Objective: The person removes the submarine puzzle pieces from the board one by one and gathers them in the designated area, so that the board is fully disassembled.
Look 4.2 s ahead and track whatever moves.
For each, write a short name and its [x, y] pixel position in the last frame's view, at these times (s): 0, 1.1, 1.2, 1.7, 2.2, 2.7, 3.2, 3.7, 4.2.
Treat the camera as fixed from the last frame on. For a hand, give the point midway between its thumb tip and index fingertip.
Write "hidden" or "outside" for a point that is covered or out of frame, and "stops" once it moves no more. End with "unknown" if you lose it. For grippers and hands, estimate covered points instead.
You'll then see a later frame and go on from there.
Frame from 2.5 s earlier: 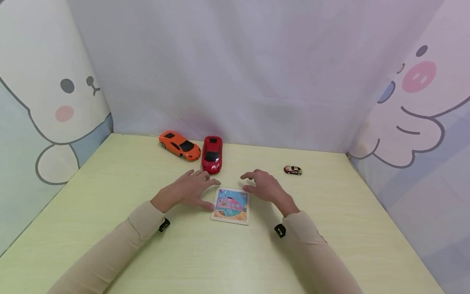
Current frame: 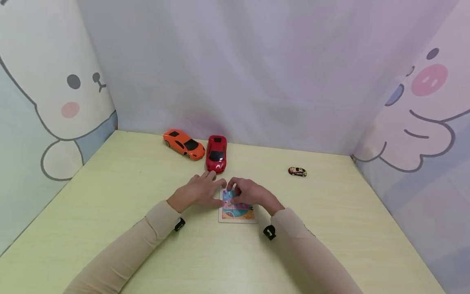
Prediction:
blue corner puzzle piece with purple spot: [228, 195] [232, 192] [235, 191] [252, 192] [265, 194] [268, 196] stops
right hand: [229, 198] [234, 189] [238, 188] [256, 189] [268, 191] [271, 192] [267, 190] [255, 190] [239, 196]

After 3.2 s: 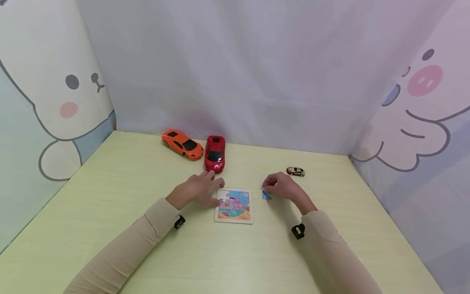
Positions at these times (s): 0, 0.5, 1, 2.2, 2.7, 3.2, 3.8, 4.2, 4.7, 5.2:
light blue edge puzzle piece: [234, 195] [234, 195] [234, 195] [234, 193] [235, 194] [235, 194] [237, 191] [250, 190] [268, 191] [280, 195]
right hand: [266, 190] [254, 190] [237, 196] [235, 197] [236, 197] [236, 196] [239, 192] [254, 191] [274, 190] [285, 195]

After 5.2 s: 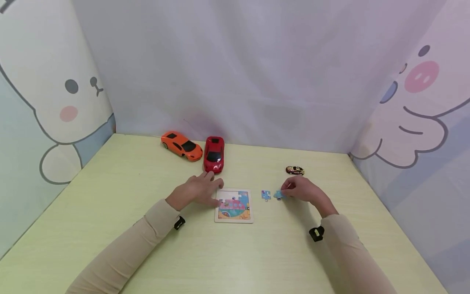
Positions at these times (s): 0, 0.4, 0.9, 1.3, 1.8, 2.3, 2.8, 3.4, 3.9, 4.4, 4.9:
light blue corner puzzle piece: [244, 196] [244, 196] [244, 196] [244, 196] [244, 196] [244, 196] [244, 196] [244, 196] [243, 195] [247, 194] [265, 187]
right hand: [283, 194] [286, 196] [282, 192] [269, 190] [254, 193] [246, 198] [243, 200] [244, 200] [245, 197] [249, 192] [265, 184]

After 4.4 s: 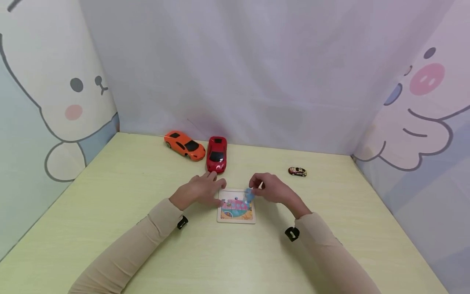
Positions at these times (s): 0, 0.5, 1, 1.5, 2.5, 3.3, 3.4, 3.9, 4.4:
light blue corner puzzle piece: [250, 194] [267, 188] [288, 190] [298, 194] [301, 199] stops
right hand: [252, 192] [268, 185] [291, 186] [299, 191] [302, 195] [268, 188] [263, 188] [237, 198] [228, 206]

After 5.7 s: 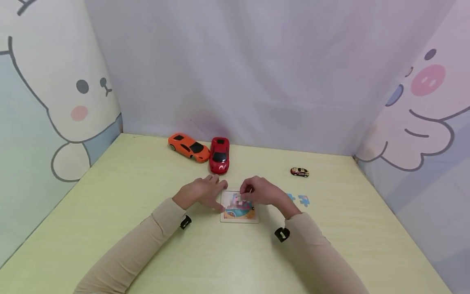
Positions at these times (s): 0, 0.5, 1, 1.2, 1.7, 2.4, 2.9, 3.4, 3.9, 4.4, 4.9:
pink submarine tail puzzle piece: [236, 200] [258, 200] [271, 207] [272, 209] stops
right hand: [241, 199] [264, 201] [275, 206] [276, 207] [277, 208] [266, 204] [248, 203] [242, 206] [241, 207] [243, 205] [242, 199]

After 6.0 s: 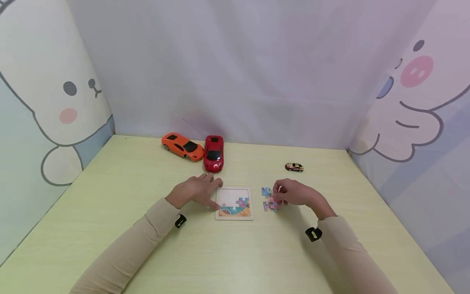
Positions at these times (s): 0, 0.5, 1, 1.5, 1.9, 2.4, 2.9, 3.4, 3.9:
pink submarine body puzzle piece: [275, 204] [284, 205] [287, 205] [287, 207] [287, 207] hidden hidden hidden hidden
right hand: [275, 199] [286, 200] [287, 201] [279, 197] [262, 197] [245, 204] [241, 207] [241, 205] [247, 196]

